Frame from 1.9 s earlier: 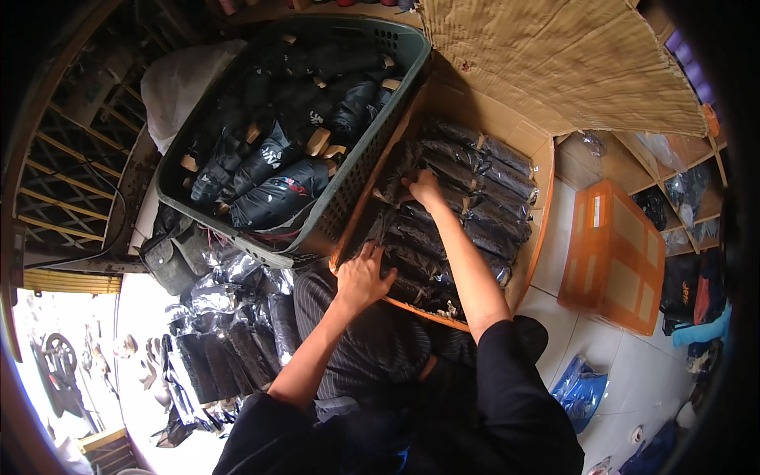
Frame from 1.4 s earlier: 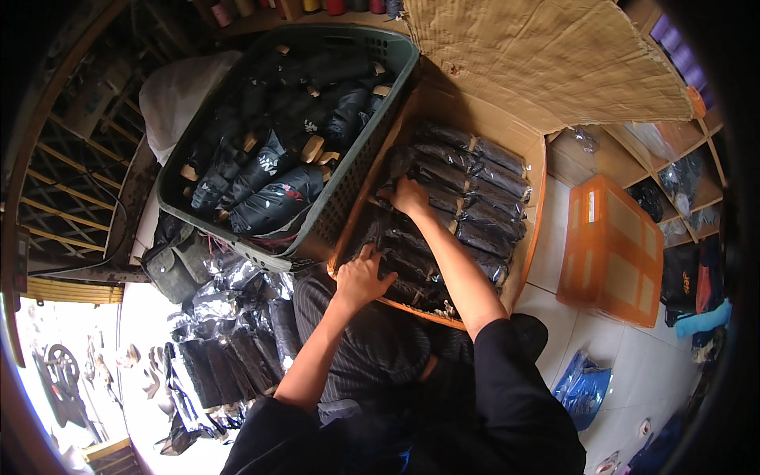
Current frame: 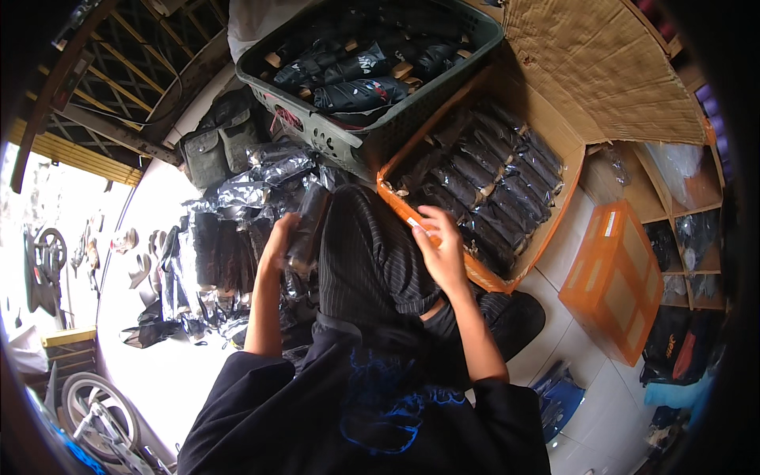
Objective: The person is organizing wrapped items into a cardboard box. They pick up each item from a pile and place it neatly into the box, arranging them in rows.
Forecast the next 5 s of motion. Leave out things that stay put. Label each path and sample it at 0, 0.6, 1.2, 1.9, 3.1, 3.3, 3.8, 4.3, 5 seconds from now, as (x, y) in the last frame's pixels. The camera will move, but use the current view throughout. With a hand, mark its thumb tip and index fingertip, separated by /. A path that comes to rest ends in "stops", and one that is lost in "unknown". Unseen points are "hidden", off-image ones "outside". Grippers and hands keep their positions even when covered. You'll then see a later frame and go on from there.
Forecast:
plastic-wrapped black folding umbrella: (306, 226) (414, 212) (472, 166) (478, 98) (476, 100) (476, 101) stops
left hand: (296, 218)/(307, 222) (402, 201)/(426, 212) (469, 159)/(471, 167) (435, 216)/(429, 204) (434, 180)/(427, 162) (451, 166)/(441, 144) (436, 175)/(431, 148) (401, 190)/(416, 161) (396, 215)/(393, 201)
right hand: (417, 229)/(421, 209) (388, 274)/(428, 227) (470, 186)/(466, 179) (471, 101)/(477, 111) (475, 102)/(482, 113) (478, 97)/(497, 95) (468, 98)/(490, 89) (467, 101)/(484, 91) (457, 113)/(463, 102)

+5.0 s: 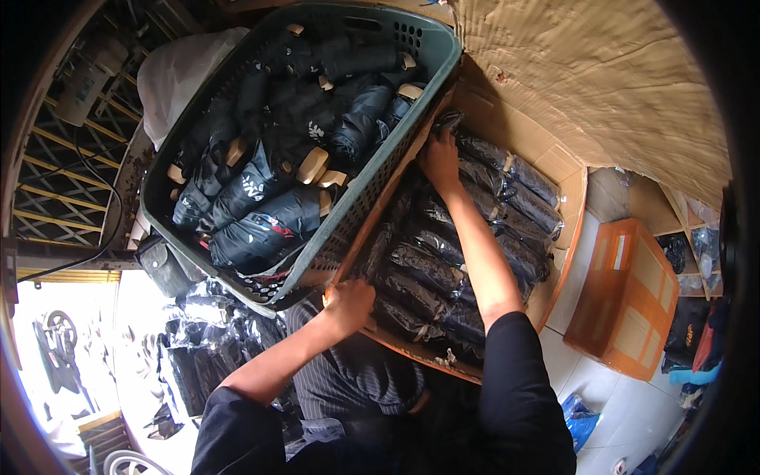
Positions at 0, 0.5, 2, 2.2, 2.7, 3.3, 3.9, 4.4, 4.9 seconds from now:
plastic-wrapped black folding umbrella: hidden hidden hidden hidden (279, 274) (247, 324) (397, 399) (495, 181) (487, 130)
left hand: (365, 311)/(359, 295) (402, 285)/(378, 266) (401, 300)/(376, 291) (368, 331)/(370, 321) (307, 269)/(293, 280) (233, 316)/(225, 302) (394, 338)/(395, 311) (451, 252)/(442, 228) (438, 291)/(439, 260)
right hand: (423, 153)/(429, 137) (437, 157)/(435, 146) (399, 274)/(402, 253) (405, 306)/(403, 286) (372, 334)/(373, 318) (359, 357)/(363, 334) (429, 437)/(442, 354) (505, 207)/(512, 180) (507, 146)/(502, 127)

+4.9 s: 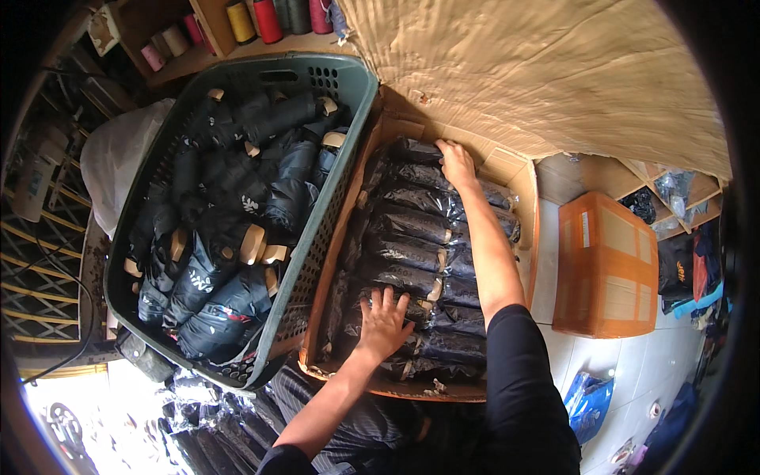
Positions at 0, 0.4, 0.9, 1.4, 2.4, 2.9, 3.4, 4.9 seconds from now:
plastic-wrapped black folding umbrella: hidden hidden hidden hidden hidden (257, 333) (232, 405) (485, 167)
left hand: (410, 323)/(403, 295) (414, 325)/(406, 295) (413, 325)/(404, 296) (415, 322)/(404, 293) (252, 373)/(246, 367) (277, 341)/(257, 346) (232, 414)/(226, 401) (480, 330)/(481, 320)
right hand: (444, 162)/(436, 144) (441, 156)/(436, 147) (403, 168)/(413, 149) (409, 169)/(412, 151) (434, 342)/(430, 320) (419, 405)/(411, 384) (335, 464)/(321, 431) (496, 182)/(492, 154)

